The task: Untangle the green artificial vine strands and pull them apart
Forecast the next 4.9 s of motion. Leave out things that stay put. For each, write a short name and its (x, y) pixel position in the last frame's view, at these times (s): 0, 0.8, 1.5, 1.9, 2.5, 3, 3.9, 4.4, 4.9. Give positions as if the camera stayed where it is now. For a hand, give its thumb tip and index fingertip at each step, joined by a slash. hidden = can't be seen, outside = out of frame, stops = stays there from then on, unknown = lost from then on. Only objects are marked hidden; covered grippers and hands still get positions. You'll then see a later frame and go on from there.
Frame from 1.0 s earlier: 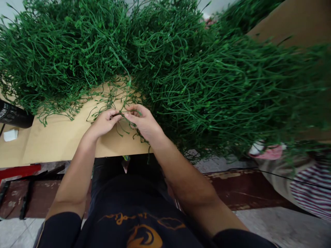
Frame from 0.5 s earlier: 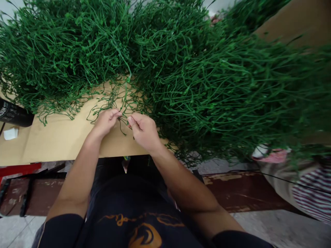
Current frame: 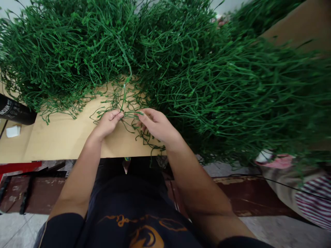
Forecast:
green artificial vine strand: (124, 99) (123, 95) (126, 97) (115, 93) (117, 93) (92, 86) (101, 110) (89, 114) (97, 111)
small green vine sprig: hidden hidden hidden hidden hidden hidden (103, 115) (92, 148) hidden
left hand: (124, 114)/(118, 121) (120, 112)/(114, 119) (122, 111)/(118, 117) (113, 107)/(113, 114) (118, 108)/(116, 115) (101, 98)/(103, 107) (91, 98)/(94, 107) (81, 101)/(83, 107) (83, 99)/(86, 106)
right hand: (136, 113)/(135, 119) (197, 88)/(177, 82) (130, 113)/(133, 123) (207, 70)/(193, 87) (118, 117)/(118, 111) (109, 139)/(108, 143) (105, 120)/(106, 120) (104, 147)/(103, 152) (179, 89)/(189, 62)

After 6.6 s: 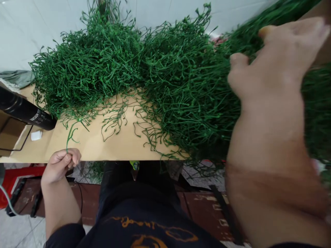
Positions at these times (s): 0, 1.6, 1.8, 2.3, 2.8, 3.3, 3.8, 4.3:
green artificial vine strand: (70, 136) hidden (87, 189) hidden hidden hidden hidden hidden
branched green artificial vine strand: (116, 117) (115, 122) (118, 121) (116, 121) (122, 119) (110, 116) (135, 124) (137, 121)

